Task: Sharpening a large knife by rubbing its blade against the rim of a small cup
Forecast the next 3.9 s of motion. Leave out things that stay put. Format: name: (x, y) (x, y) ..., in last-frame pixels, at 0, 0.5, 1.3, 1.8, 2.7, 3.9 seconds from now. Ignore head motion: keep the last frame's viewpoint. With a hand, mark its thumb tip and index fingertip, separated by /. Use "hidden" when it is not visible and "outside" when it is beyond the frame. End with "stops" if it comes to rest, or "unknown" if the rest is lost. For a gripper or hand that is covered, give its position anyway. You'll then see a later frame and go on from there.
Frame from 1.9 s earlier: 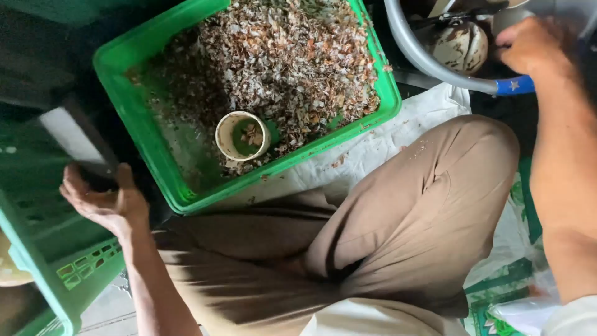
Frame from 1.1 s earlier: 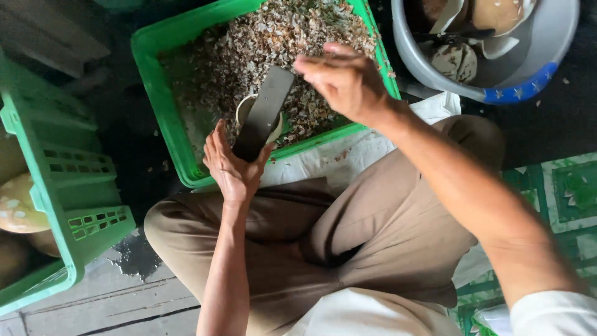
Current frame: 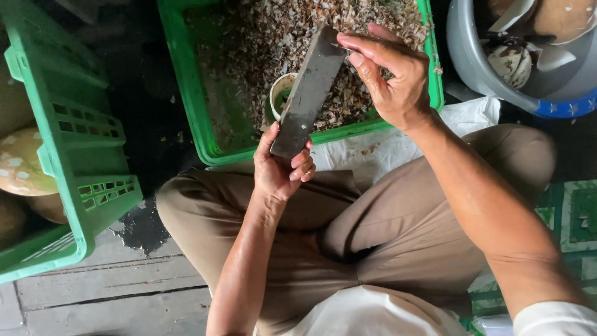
dark gray rectangular whetstone: (308, 93) (306, 87) (295, 95) (293, 94) (292, 92) (297, 91)
left hand: (272, 124)/(306, 144) (285, 132)/(296, 135) (297, 132)/(272, 120) (297, 134)/(272, 126) (292, 134)/(272, 116) (296, 137)/(272, 116)
right hand: (351, 57)/(343, 41) (347, 64)/(337, 49) (319, 85)/(305, 77) (314, 92)/(312, 49) (314, 94)/(308, 42) (288, 157)/(280, 115)

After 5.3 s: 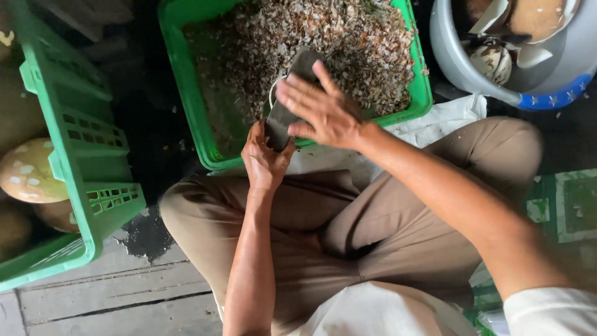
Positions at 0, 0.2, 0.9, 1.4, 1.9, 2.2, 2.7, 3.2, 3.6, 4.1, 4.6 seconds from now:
right hand: (292, 130)/(275, 90) (288, 128)/(278, 80) (294, 126)/(290, 84) (308, 105)/(306, 68) (292, 95)/(292, 60) (299, 109)/(294, 71) (298, 90)/(292, 77) (299, 125)/(287, 92) (300, 122)/(283, 91) (280, 151)/(270, 122) (287, 119)/(279, 91)

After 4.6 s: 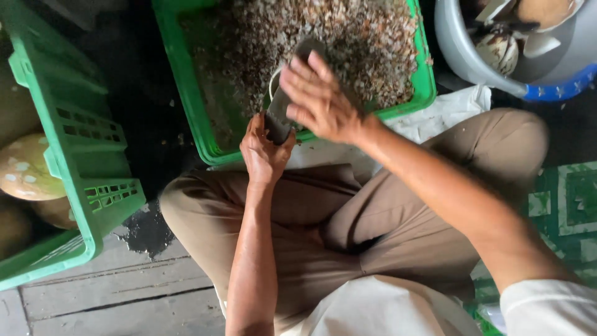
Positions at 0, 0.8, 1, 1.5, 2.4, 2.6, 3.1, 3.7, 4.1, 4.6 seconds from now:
small metal blade: hidden hidden hidden hidden (385, 10) (308, 80) hidden hidden hidden hidden
left hand: (293, 132)/(267, 113) (292, 133)/(275, 121) (294, 135)/(276, 122) (291, 136)/(271, 122) (294, 128)/(270, 111) (296, 127)/(268, 111) (294, 126)/(272, 111) (292, 127)/(271, 108) stops
right hand: (286, 110)/(278, 81) (306, 110)/(289, 101) (348, 47)/(339, 49) (473, 20)/outside (396, 4)/(389, 3) (320, 75)/(309, 72) (296, 126)/(286, 116) (309, 93)/(302, 55) (283, 142)/(274, 94) (288, 115)/(274, 75)

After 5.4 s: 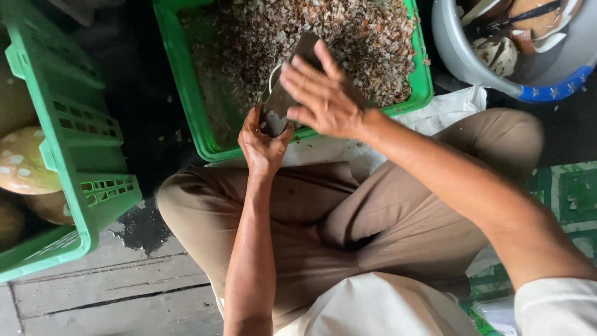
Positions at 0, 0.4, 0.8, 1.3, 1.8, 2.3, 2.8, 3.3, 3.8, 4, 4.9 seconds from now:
right hand: (294, 114)/(279, 76) (299, 127)/(287, 91) (312, 100)/(302, 55) (313, 78)/(307, 43) (308, 77)/(302, 37) (305, 129)/(289, 95) (309, 92)/(299, 87) (326, 69)/(323, 44) (317, 73)/(318, 49) (317, 68)/(317, 60) (308, 80)/(306, 57)

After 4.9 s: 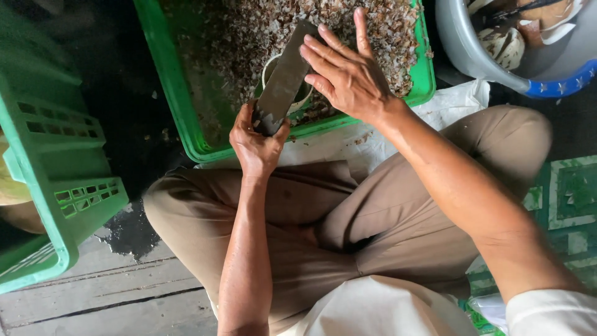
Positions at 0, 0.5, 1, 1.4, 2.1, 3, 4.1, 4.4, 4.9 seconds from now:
right hand: (304, 75)/(302, 50) (306, 75)/(299, 44) (295, 81)/(286, 50) (290, 101)/(278, 70) (291, 111)/(279, 84) (274, 138)/(259, 115) (293, 103)/(281, 88) (292, 101)/(282, 83) (303, 61)/(296, 43)

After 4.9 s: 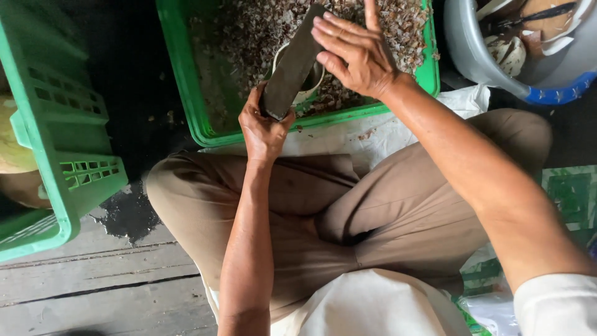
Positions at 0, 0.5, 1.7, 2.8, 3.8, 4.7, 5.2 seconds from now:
small metal blade: hidden hidden (310, 59) hidden hidden (302, 39) (302, 53)
right hand: (317, 54)/(311, 35) (301, 57)/(294, 39) (488, 2)/outside (284, 66)/(278, 73) (292, 95)/(277, 53) (306, 73)/(303, 11) (309, 60)/(307, 56)

